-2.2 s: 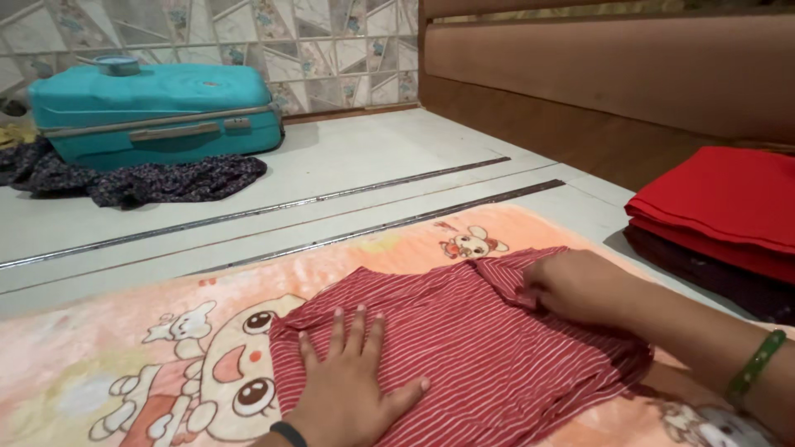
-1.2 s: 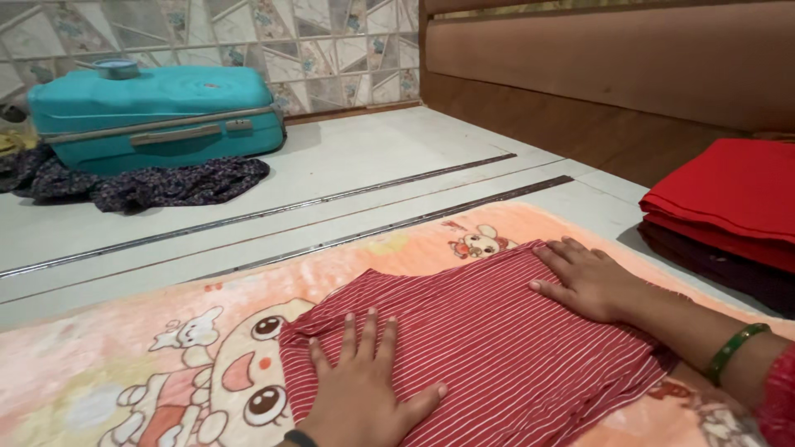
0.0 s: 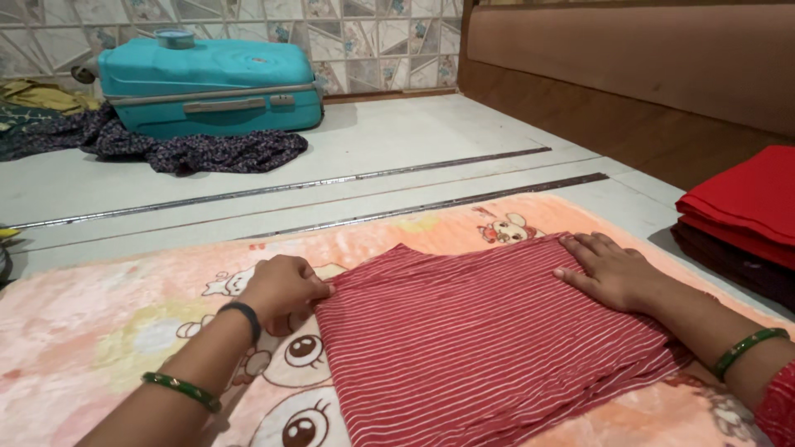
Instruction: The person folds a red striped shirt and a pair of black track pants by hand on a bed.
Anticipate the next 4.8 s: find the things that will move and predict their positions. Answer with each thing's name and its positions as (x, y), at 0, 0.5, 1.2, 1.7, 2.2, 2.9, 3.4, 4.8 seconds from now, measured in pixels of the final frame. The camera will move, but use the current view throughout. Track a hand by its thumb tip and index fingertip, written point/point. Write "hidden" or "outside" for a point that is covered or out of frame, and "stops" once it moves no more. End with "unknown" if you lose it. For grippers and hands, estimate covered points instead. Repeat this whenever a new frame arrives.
red striped shirt: (491, 335) (493, 339) (495, 336) (492, 324) (508, 288) (481, 315) (497, 346) (517, 369)
left hand: (330, 291)/(311, 297) (435, 331)/(404, 279) (423, 323)/(392, 262) (427, 326)/(388, 264) (504, 419)/(499, 296) outside/(521, 370) (399, 293)/(402, 281) (335, 350)/(350, 330)
right hand: (561, 274)/(568, 238) (560, 276)/(566, 238) (409, 300)/(412, 255) (554, 264)/(564, 231) (468, 303)/(469, 298) (609, 304)/(599, 262) (551, 287)/(551, 263) (465, 333)/(456, 325)

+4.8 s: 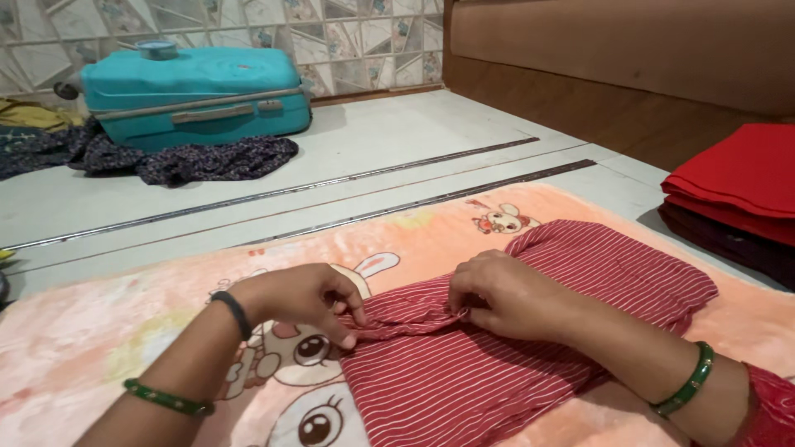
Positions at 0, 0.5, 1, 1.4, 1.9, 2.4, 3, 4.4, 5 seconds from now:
red striped shirt: (522, 348) (526, 339) (522, 340) (519, 357) (515, 361) (517, 357) (517, 359) (526, 358) (534, 360)
left hand: (345, 344)/(358, 324) (454, 372)/(453, 299) (456, 375)/(468, 320) (444, 375)/(460, 323) (342, 363)/(368, 335) (355, 333)/(371, 328) (426, 346)/(436, 293) (427, 355)/(446, 325) (378, 327)/(366, 312)
right hand: (469, 318)/(460, 311) (487, 319)/(470, 318) (465, 312)/(447, 280) (448, 321)/(436, 280) (452, 346)/(424, 303) (470, 324)/(442, 312) (454, 332)/(445, 315) (442, 317)/(446, 267) (461, 340)/(454, 284)

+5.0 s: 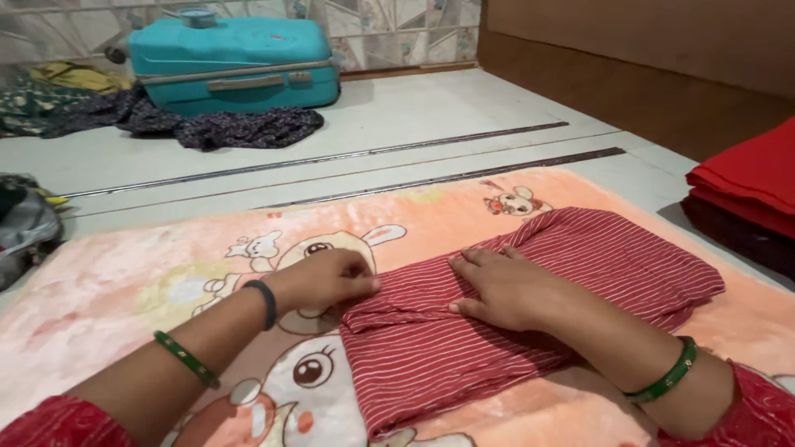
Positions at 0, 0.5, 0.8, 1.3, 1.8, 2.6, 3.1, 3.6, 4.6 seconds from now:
red striped shirt: (522, 333) (559, 280) (545, 310) (567, 286) (616, 261) (612, 261) (611, 255) (595, 244) (603, 268)
left hand: (378, 288)/(369, 275) (356, 294)/(348, 304) (417, 233)/(419, 249) (541, 177)/(547, 192) (558, 212)/(557, 201) (579, 266)/(539, 221) (589, 284)/(538, 218) (650, 355)/(663, 304) (609, 317)/(560, 231)
right hand: (454, 307)/(454, 256) (454, 319)/(450, 287) (450, 234)/(437, 252) (535, 207)/(521, 202) (605, 181)/(602, 193) (629, 251)/(623, 194) (665, 250)/(658, 229) (576, 226)/(566, 206) (558, 240)/(551, 208)

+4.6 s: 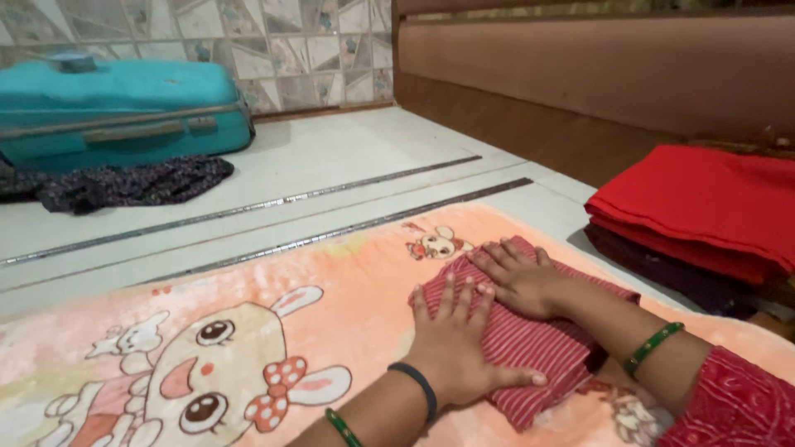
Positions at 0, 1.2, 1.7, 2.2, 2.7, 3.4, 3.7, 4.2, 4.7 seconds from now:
red striped shirt: (528, 329) (521, 325) (531, 304) (618, 183) (751, 187) stops
left hand: (541, 384)/(483, 285) (439, 295)/(406, 304) (495, 354)/(479, 366) (524, 207)/(501, 196) (676, 300)/(671, 228) (661, 312)/(642, 236) (565, 336)/(564, 251) (152, 398)/(152, 297) outside
right hand: (485, 290)/(475, 255) (540, 275)/(553, 291) (544, 248)/(540, 259) (672, 144)/(664, 151) (769, 198)/outside (647, 227)/(686, 182) (637, 242)/(675, 192) (430, 336)/(407, 268) outside

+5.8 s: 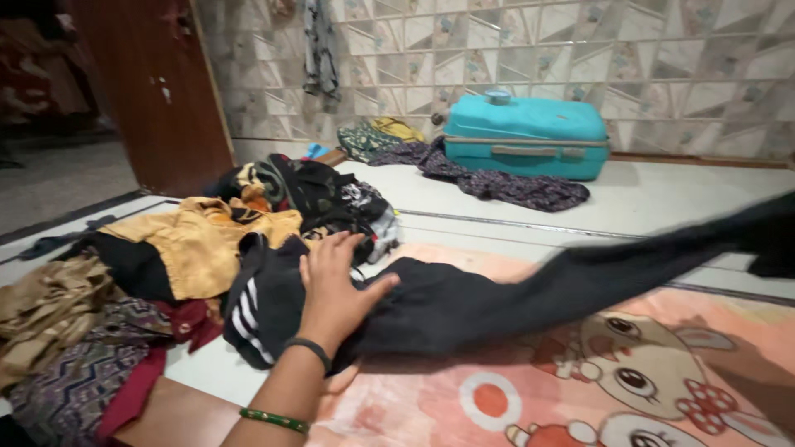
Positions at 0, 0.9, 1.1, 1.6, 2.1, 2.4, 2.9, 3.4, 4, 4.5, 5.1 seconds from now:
black track pants with white stripes: (460, 304) (439, 329) (466, 300) (667, 317) (714, 345) (738, 354) (716, 317) outside (787, 201) (788, 430) (723, 395)
left hand: (388, 282)/(354, 235) (324, 274)/(314, 245) (362, 267)/(347, 225) (417, 333)/(417, 301) (381, 326)/(391, 308) (586, 408)/(595, 345) (503, 274)/(521, 258) (476, 334)/(494, 314) (497, 179)/(501, 164) (485, 432)/(515, 404) outside
right hand: (745, 269)/(735, 249) (438, 293)/(452, 298) (487, 189)/(485, 196) outside outside outside outside outside outside outside outside

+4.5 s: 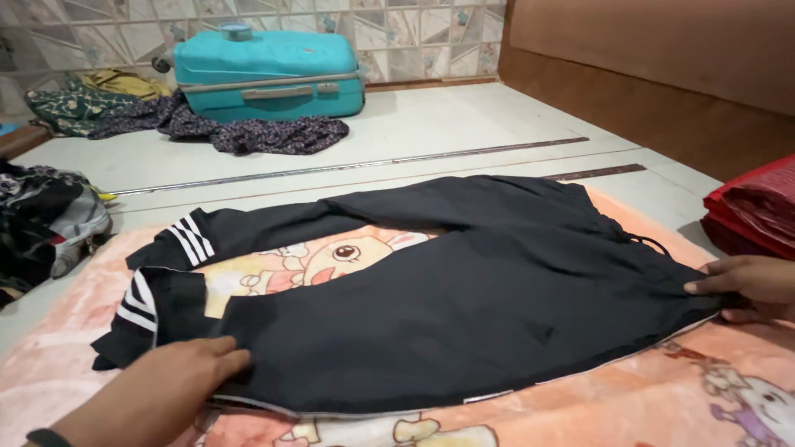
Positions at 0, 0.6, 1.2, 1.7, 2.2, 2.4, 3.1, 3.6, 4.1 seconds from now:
black track pants with white stripes: (447, 286) (446, 267) (436, 270) (473, 264) (491, 259) (491, 259) (451, 266) (400, 270) (401, 275)
left hand: (205, 412)/(241, 366) (514, 380)/(531, 314) (506, 383)/(524, 326) (470, 260)/(458, 247) (474, 224)/(444, 201) (472, 232)/(450, 215) (416, 320)/(403, 272) (197, 302)/(146, 265) (90, 332)/(66, 347)
right hand: (687, 289)/(698, 292) (595, 231)/(622, 234) (589, 232)/(618, 199) (512, 253)/(511, 244) (574, 275)/(574, 244) (570, 277)/(564, 241) (497, 287)/(492, 244) (398, 310)/(403, 261) (272, 399)/(259, 327)

